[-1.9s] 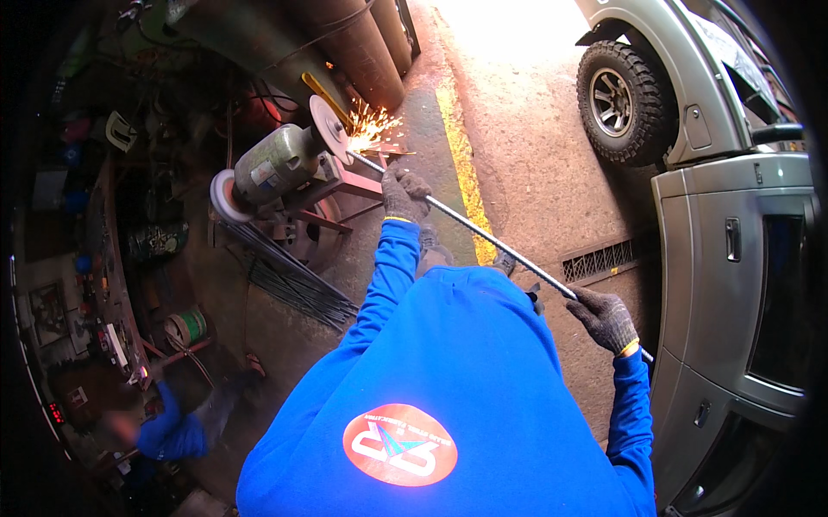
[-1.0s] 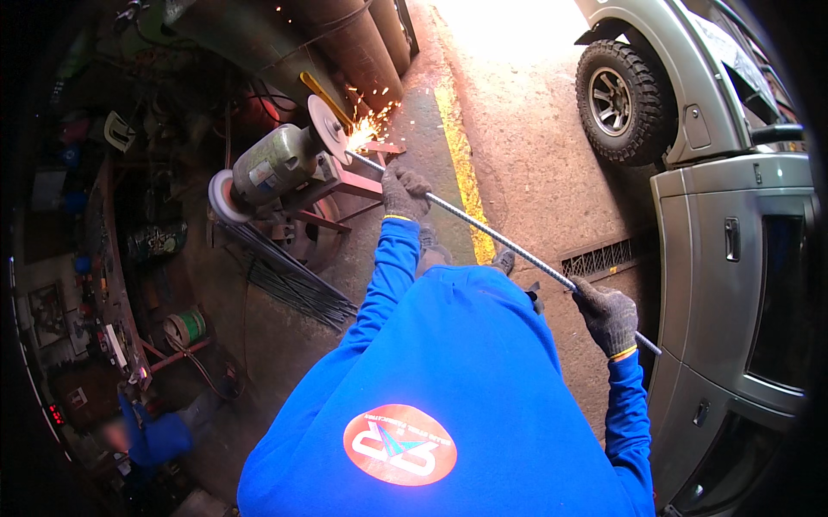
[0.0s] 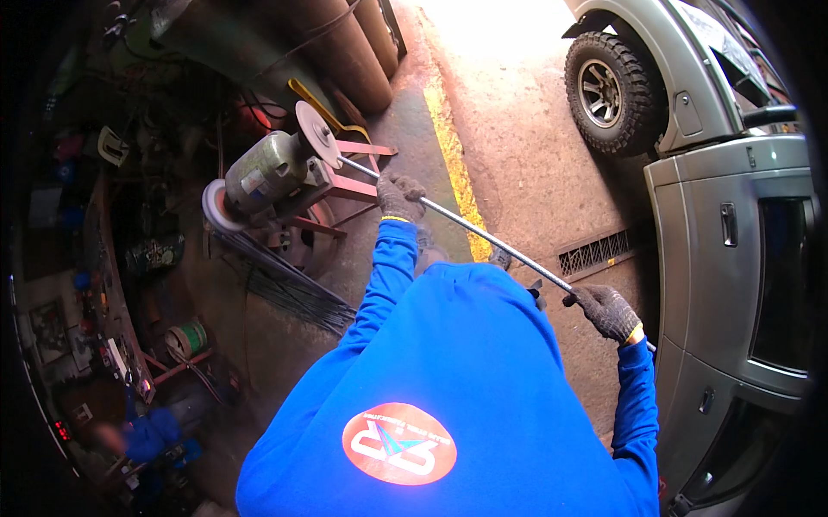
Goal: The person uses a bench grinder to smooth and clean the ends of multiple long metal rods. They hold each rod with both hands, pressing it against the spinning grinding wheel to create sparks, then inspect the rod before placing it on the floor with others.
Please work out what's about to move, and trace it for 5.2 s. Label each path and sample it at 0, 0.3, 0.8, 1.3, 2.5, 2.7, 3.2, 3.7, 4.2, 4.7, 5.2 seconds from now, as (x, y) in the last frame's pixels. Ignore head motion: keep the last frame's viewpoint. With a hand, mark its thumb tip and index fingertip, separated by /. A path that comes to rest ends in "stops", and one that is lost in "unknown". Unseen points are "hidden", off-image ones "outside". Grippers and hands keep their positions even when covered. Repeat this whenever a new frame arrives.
long ribbed steel rod: (492, 240) (493, 241) (494, 240) (563, 220) (494, 184) (498, 167) (479, 135) (479, 133) (479, 134) stops
left hand: (390, 166)/(393, 185) (388, 166)/(389, 186) (381, 164)/(383, 185) (583, 220)/(588, 230) (447, 150)/(465, 163) (428, 155)/(442, 160) (414, 143)/(419, 141) (411, 141)/(415, 142) (410, 140)/(413, 143) (414, 149)/(420, 147) (410, 148)/(414, 150)
right hand: (576, 294)/(573, 305) (574, 295)/(576, 292) (586, 292)/(587, 279) (574, 304)/(575, 301) (601, 233)/(605, 232) (599, 173)/(600, 170) (583, 115)/(583, 114) (582, 110)/(578, 108) (584, 115)/(579, 113) (575, 127)/(574, 123) (586, 118)/(581, 114)

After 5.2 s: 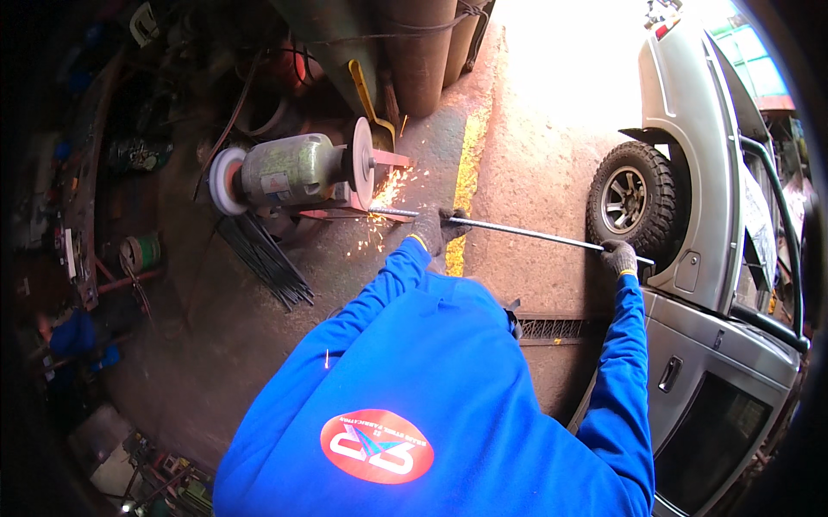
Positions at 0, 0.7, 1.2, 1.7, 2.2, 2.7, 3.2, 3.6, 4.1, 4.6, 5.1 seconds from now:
long ribbed steel rod: (512, 230) (504, 248) (550, 329) (542, 361) (558, 339) (588, 361) (592, 350) (576, 355) (559, 353) (540, 343) (493, 328)
left hand: (442, 207)/(445, 213) (468, 222)/(478, 230) (580, 360)/(582, 346) (570, 399)/(579, 395) (572, 347)/(574, 343) (557, 354)/(554, 358) (606, 384)/(616, 373) (594, 392)/(598, 382) (575, 389)/(577, 376) (572, 361)/(551, 361) (490, 279)/(479, 294)
right hand: (605, 252)/(603, 245) (580, 294)/(582, 293) (532, 347)/(530, 344) (512, 364)/(510, 361) (583, 366)/(593, 366) (600, 374)/(584, 370) (558, 370)/(546, 365) (540, 372)/(533, 370) (531, 367)/(526, 367) (528, 374)/(526, 373) (523, 395)/(521, 393)

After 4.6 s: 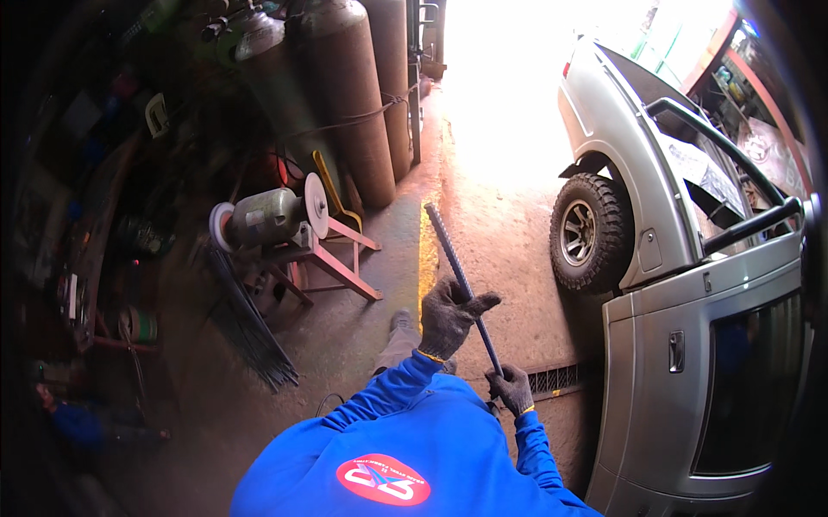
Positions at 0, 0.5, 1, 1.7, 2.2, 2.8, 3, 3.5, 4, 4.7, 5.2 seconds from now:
long ribbed steel rod: (476, 315) (430, 317) (409, 337) (407, 332) (422, 331) (424, 330) (424, 329) (420, 329) (415, 308) (405, 292) (404, 295)
left hand: (493, 297)/(471, 303) (411, 263)/(406, 280) (359, 262)/(372, 267) (349, 250)/(357, 263) (355, 248)/(358, 262) (367, 245)/(368, 266) (364, 244)/(362, 261) (359, 246)/(357, 263) (354, 243)/(361, 260) (374, 245)/(378, 254) (371, 249)/(376, 256)
right hand: (490, 373)/(490, 377) (491, 396)/(490, 399) (439, 377)/(438, 382) (427, 362)/(432, 359) (445, 361)/(446, 347) (451, 358)/(446, 371) (450, 354)/(443, 367) (442, 357)/(444, 358) (450, 351)/(458, 339) (458, 348)/(452, 362) (459, 356)/(458, 363)

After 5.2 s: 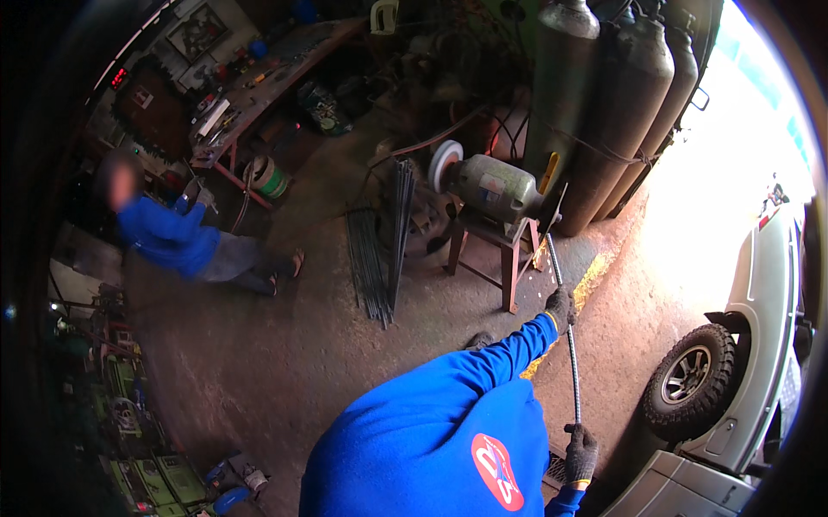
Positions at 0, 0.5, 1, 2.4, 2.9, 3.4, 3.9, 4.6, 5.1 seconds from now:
long ribbed steel rod: (572, 346) (573, 370) (575, 383) (576, 387) (580, 387) (575, 383) (580, 385) (570, 387) (580, 384)
right hand: (577, 427)/(568, 432) (579, 428)/(577, 430) (577, 428)/(582, 429) (580, 428)/(582, 436) (586, 430)/(593, 433) (580, 429)/(575, 432) (584, 426)/(587, 434) (574, 427)/(565, 434) (582, 421)/(585, 430)

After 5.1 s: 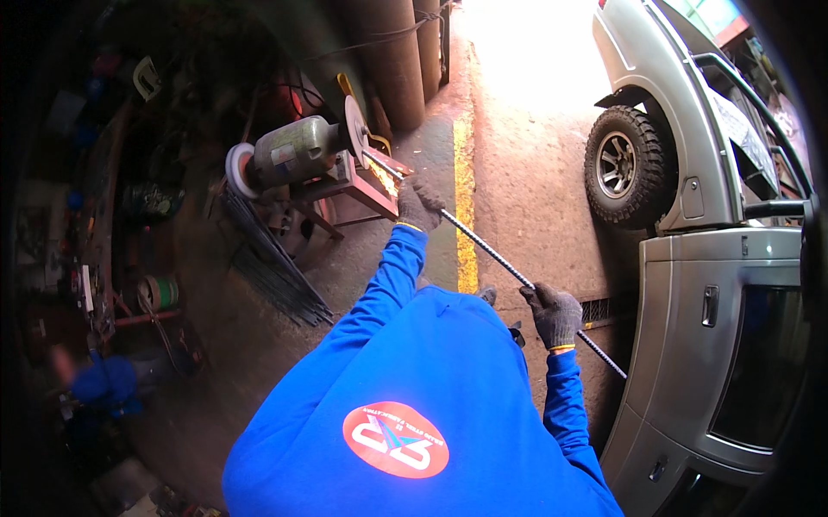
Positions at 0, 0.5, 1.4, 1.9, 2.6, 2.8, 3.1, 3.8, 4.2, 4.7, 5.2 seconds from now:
long ribbed steel rod: (498, 258) (530, 234) (554, 236) (497, 210) (495, 168) (492, 165) (492, 165) (500, 164) (497, 176) (503, 163) (499, 186)
left hand: (415, 174)/(414, 192) (528, 205)/(543, 225) (588, 216)/(586, 213) (452, 144)/(463, 165) (404, 161)/(409, 172) (404, 160)/(406, 173) stops
right hand: (527, 291)/(538, 295) (544, 309)/(546, 302) (552, 303)/(545, 305) (550, 266)/(559, 275) (553, 170)/(565, 173) (552, 166)/(561, 168) (551, 166)/(562, 167) (557, 165)/(571, 170) (558, 181)/(571, 186) (562, 164)/(575, 168) (562, 199)/(574, 202)

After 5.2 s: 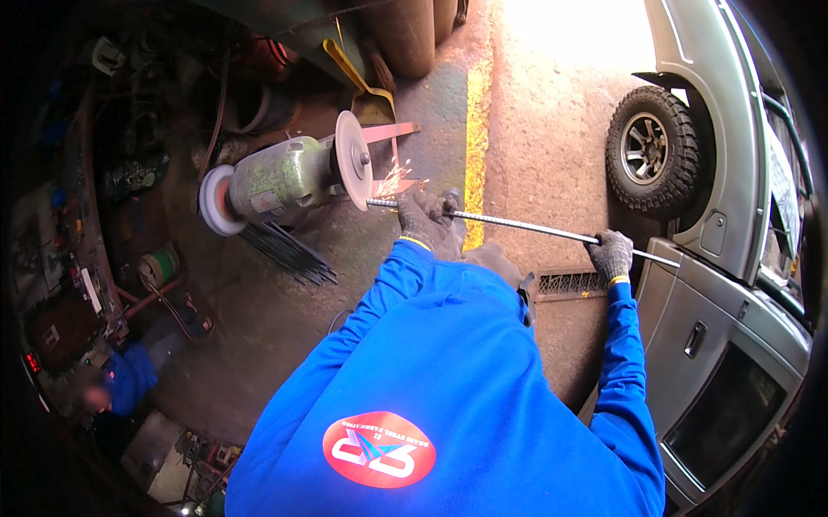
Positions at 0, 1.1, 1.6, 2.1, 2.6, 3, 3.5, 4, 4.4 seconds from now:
long ribbed steel rod: (524, 225) (537, 220) (524, 245) (551, 327) (518, 347) (466, 367) (407, 396) (318, 402) (349, 328)
left hand: (414, 186)/(415, 207) (412, 185)/(415, 203) (519, 253)/(523, 267) (574, 403)/(576, 389) (539, 429)/(532, 418) (479, 452)/(465, 446) (392, 472)/(381, 467) (252, 427)/(261, 418) (358, 383)/(366, 376)
right hand: (588, 242)/(600, 245) (593, 231)/(604, 233) (563, 273)/(566, 272) (543, 322)/(546, 320) (521, 331)/(523, 327) (495, 342)/(498, 334) (449, 365)/(457, 355) (431, 369)/(440, 360) (377, 341)/(383, 333)

